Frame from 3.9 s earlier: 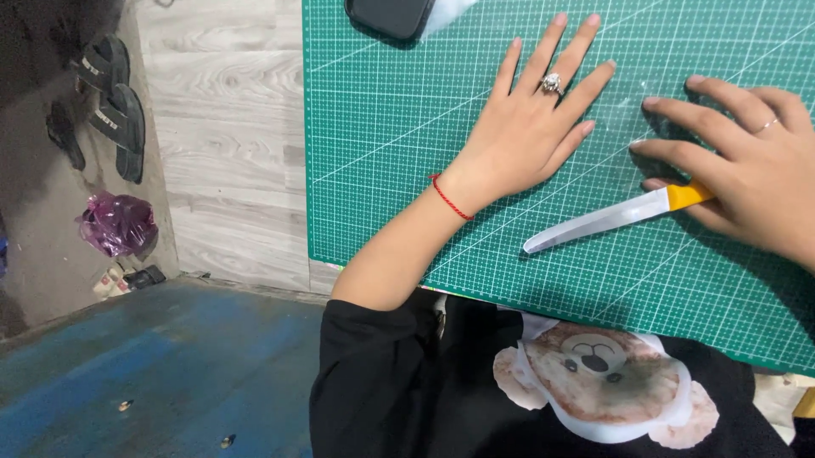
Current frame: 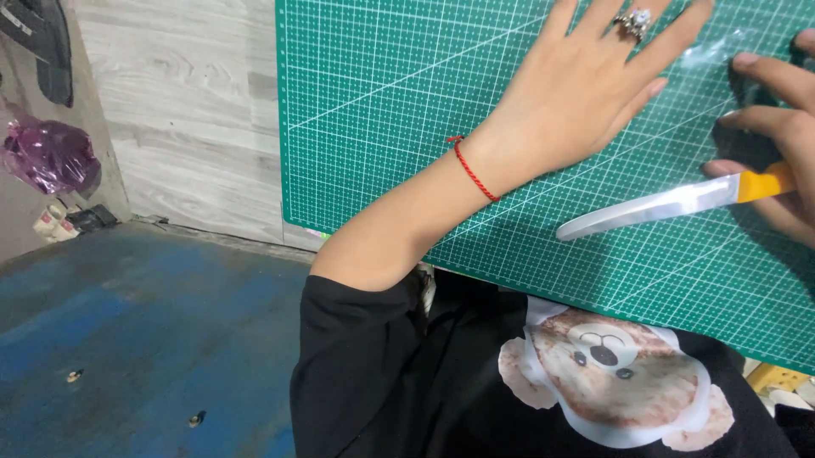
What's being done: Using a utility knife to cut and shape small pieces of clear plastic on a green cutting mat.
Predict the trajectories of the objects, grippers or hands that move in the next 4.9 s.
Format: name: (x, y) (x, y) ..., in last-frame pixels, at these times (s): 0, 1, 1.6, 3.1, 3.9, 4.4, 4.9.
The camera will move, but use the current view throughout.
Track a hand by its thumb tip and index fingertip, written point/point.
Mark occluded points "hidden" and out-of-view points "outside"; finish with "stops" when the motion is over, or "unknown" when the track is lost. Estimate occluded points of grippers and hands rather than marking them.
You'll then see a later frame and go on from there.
yellow-handled knife: (700, 196) (704, 186) (704, 185) (707, 180) outside outside outside
small clear plastic piece: (717, 74) (736, 52) (737, 55) (741, 49) (766, 34) outside (726, 42)
left hand: (665, 67)/outside (662, 69)/outside (661, 70)/outside (658, 75)/outside (666, 83)/(730, 7) (670, 72)/outside (682, 144)/(721, 89)
right hand: (715, 165)/(730, 112) (719, 166)/(753, 78) (719, 165)/(750, 78) (723, 168)/(762, 62) outside unknown

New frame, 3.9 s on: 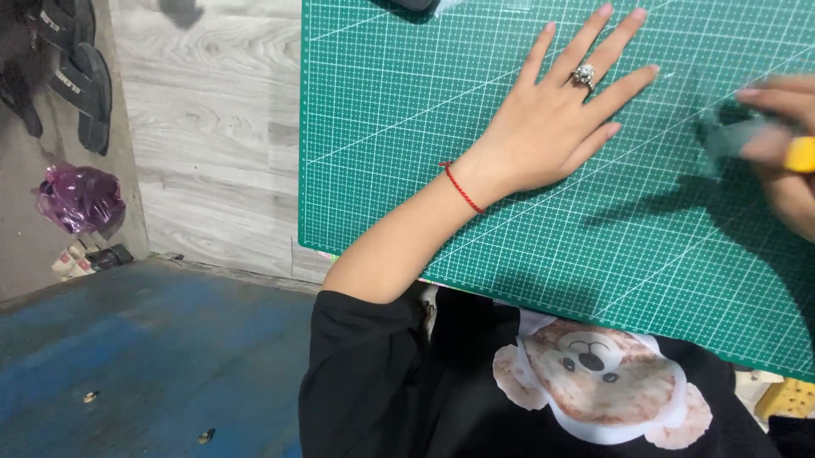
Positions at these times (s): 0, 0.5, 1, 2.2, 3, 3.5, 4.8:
yellow-handled knife: (770, 146) (810, 128) outside outside outside outside (782, 113)
small clear plastic piece: (688, 83) (669, 54) (657, 89) (658, 120) (663, 124) (667, 123) (658, 114)
left hand: (619, 122)/(656, 64) (622, 114)/(633, 45) (637, 169)/(659, 125) (631, 164)/(634, 151) (630, 168)/(637, 149) (630, 170)/(640, 148) (628, 170)/(641, 144)

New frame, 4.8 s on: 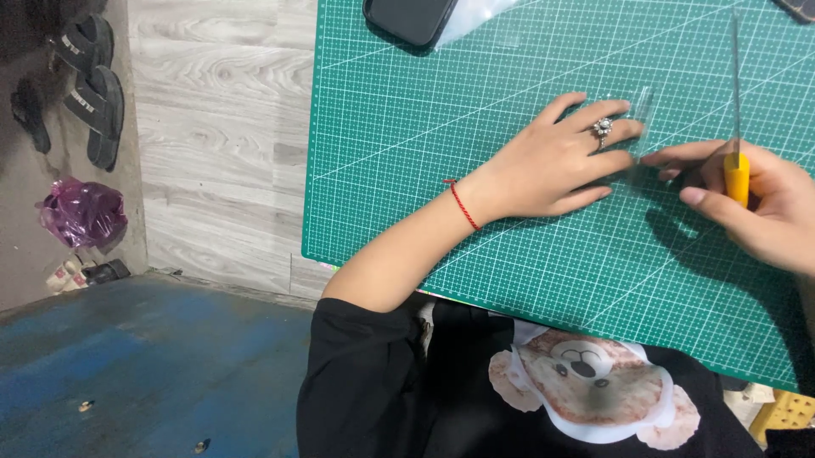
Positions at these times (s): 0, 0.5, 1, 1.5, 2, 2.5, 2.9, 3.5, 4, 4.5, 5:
yellow-handled knife: (737, 137) (668, 164) (651, 179) (624, 217) (633, 214) (645, 208) (640, 207) (635, 207) (633, 204) (629, 203) (625, 202)
left hand: (608, 188)/(618, 164) (608, 191)/(647, 159) (614, 190)/(641, 159) (609, 190)/(619, 159) (608, 190)/(627, 157) (615, 191)/(638, 154) (616, 188)/(632, 157) (627, 201)/(632, 157) (605, 174)/(628, 159) (609, 174)/(634, 156) (602, 178)/(633, 163)
right hand: (684, 189)/(703, 199) (667, 210)/(698, 207) (660, 200)/(691, 200) (646, 211)/(681, 212) (648, 214)/(686, 207) (654, 197)/(693, 206) (658, 203)/(692, 206) (658, 208)/(688, 206) stops

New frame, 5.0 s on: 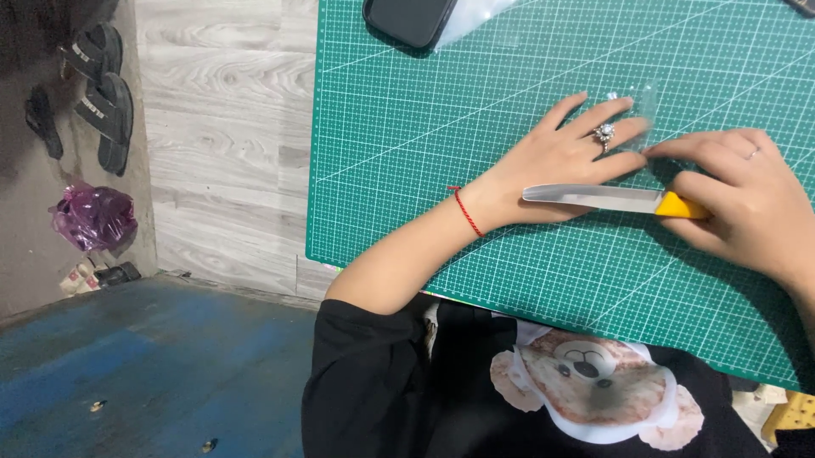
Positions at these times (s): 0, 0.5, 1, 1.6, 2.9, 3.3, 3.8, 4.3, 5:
yellow-handled knife: (630, 200) (630, 201) (631, 203) (633, 200) (758, 129) (723, 167) (654, 213) (646, 236) (648, 233)
small clear plastic piece: (635, 127) (638, 125) (639, 127) (640, 123) (642, 132) (642, 134) (635, 146) (627, 143) (628, 137)
left hand: (605, 176)/(637, 161) (615, 188)/(647, 156) (608, 180)/(646, 157) (609, 187)/(650, 155) (614, 205)/(632, 183) (614, 202)/(632, 181) (617, 175)/(616, 161) (613, 176)/(611, 157) (613, 171)/(645, 136)
right hand: (658, 209)/(690, 202) (654, 210)/(684, 199) (653, 212)/(675, 199) (655, 207)/(683, 197) (705, 159)/(752, 183) (685, 180)/(676, 163) (661, 196)/(699, 207) (649, 217)/(685, 220) (650, 216)/(689, 220)

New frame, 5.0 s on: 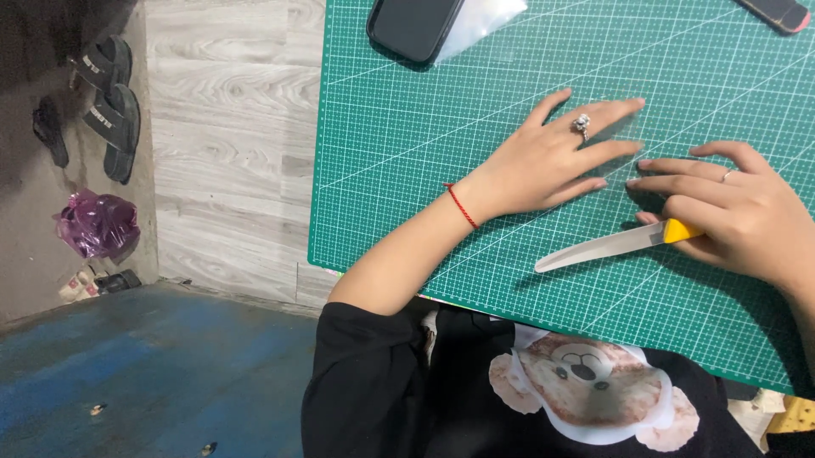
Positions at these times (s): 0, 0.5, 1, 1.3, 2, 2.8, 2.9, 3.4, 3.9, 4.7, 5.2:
yellow-handled knife: (638, 238) (638, 239) (638, 238) (640, 238) (641, 239) (636, 235) (635, 234) (632, 233) (630, 233) (621, 232) (622, 232)
left hand: (605, 179)/(634, 146) (610, 180)/(629, 142) (609, 179)/(641, 133) stops
right hand: (640, 221)/(677, 225) (642, 221)/(684, 226) (645, 221)/(682, 225) (646, 220)/(686, 227) (645, 221)/(678, 225) (641, 220)/(662, 214) (642, 224)/(658, 211) (646, 225)/(654, 208) (649, 225)/(654, 208) (641, 228)/(665, 216) (639, 233)/(663, 214)

